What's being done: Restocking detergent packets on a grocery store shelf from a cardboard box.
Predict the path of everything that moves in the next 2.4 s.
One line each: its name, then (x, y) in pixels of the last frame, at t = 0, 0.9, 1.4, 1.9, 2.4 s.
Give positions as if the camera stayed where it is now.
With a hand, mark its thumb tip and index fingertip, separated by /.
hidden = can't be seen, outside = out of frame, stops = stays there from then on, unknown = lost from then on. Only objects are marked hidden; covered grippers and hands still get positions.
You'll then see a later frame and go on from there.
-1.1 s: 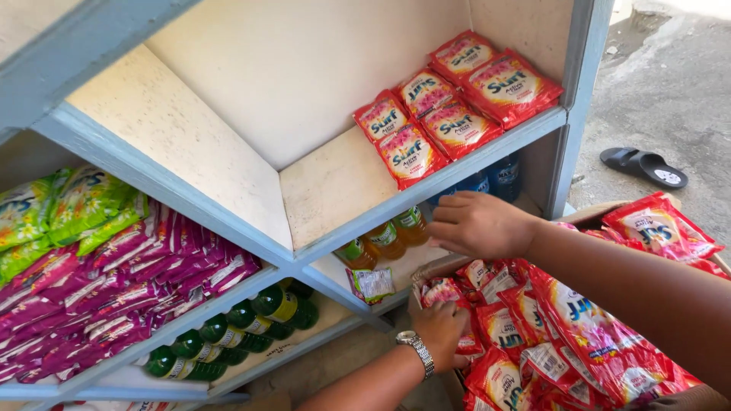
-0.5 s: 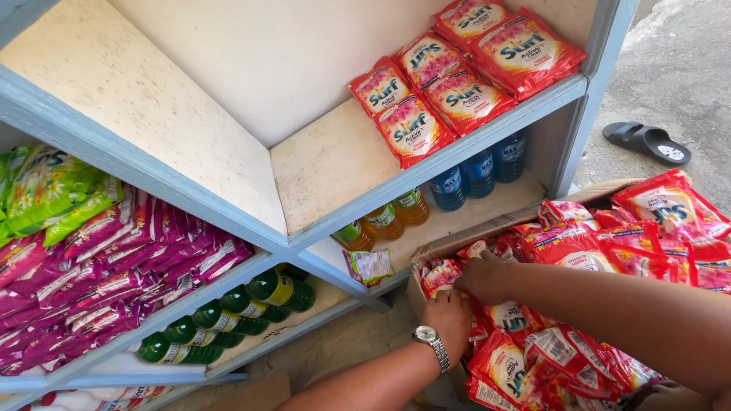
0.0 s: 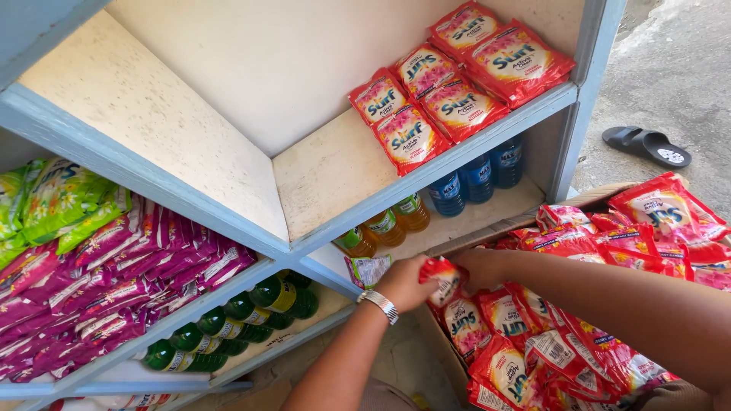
red Surf detergent packet: (441, 279) (434, 240) (448, 226) (434, 127) (451, 99)
left hand: (437, 284)/(429, 269) (411, 248)/(415, 236) (415, 234)/(425, 224) (397, 132)/(390, 113) (422, 81)/(425, 72)
right hand: (470, 295)/(457, 278) (450, 233)/(446, 218) (485, 209)/(483, 210) (486, 140)/(487, 115) (485, 115)/(484, 100)

